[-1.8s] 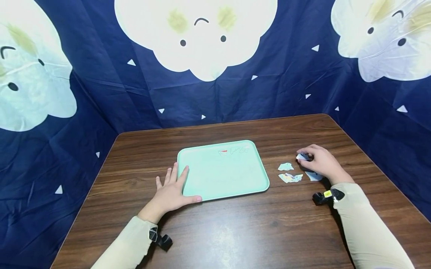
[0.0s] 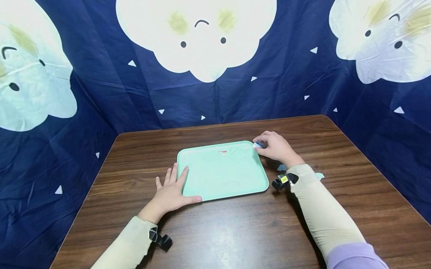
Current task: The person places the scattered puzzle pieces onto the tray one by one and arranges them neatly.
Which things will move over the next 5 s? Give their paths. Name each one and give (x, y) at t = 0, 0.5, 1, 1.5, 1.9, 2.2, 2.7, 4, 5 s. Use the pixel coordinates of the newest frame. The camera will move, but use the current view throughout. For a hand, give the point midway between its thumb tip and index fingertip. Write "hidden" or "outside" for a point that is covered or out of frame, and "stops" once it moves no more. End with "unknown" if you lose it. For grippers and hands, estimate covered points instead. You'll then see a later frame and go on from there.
mint puzzle piece with pink and black marks: (259, 145) (249, 146) (238, 147) (228, 148) (221, 148) (217, 149) (211, 153) stops
right hand: (249, 145) (238, 146) (228, 146) (218, 148) (210, 149) (206, 150) (201, 153) (201, 154) (242, 139)

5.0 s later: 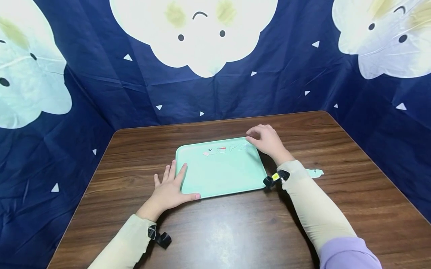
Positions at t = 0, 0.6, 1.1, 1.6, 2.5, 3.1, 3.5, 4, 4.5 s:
plain mint puzzle piece: (285, 164) (285, 164) (285, 164) (284, 164) (282, 162) (269, 156) (256, 151) (243, 149) (230, 148)
right hand: (242, 136) (268, 145) (275, 157) (276, 163) (274, 163) (260, 156) (246, 152) (231, 151) (218, 151)

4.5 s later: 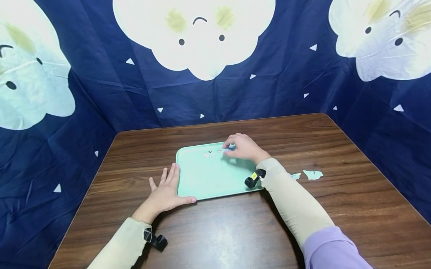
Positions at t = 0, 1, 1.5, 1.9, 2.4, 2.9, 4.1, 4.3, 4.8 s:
plain mint puzzle piece: (229, 149) (210, 151) (202, 155) (197, 157) stops
right hand: (218, 152) (199, 153) (191, 156) (188, 158) (185, 157) (185, 153) (240, 138) (251, 140) (283, 151)

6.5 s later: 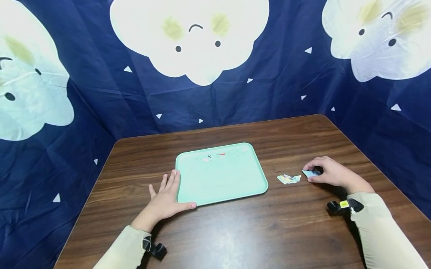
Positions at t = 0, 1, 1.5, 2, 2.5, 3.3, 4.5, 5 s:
mint puzzle piece with a dark dot: (310, 173) (290, 165) (276, 163) (263, 162) (252, 162) (240, 163) stops
right hand: (301, 177) (281, 166) (266, 165) (253, 164) (242, 164) (231, 165) (225, 167) (238, 154)

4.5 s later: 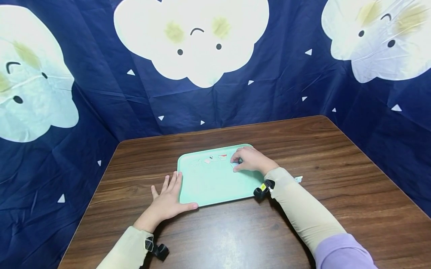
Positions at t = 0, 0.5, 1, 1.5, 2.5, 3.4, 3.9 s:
yellow and multicolored puzzle piece: (298, 179) (298, 179) (298, 179) (298, 179) (287, 177) (273, 165) (260, 160)
right hand: (226, 168) (240, 155) (262, 155) (276, 169) (283, 182) (269, 170) (253, 164)

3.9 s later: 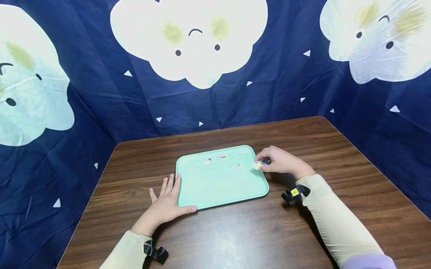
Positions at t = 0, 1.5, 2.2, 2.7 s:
yellow and multicolored puzzle piece: (261, 164) (219, 168) (214, 169) (214, 171)
right hand: (252, 165) (212, 169) (207, 171) (205, 172)

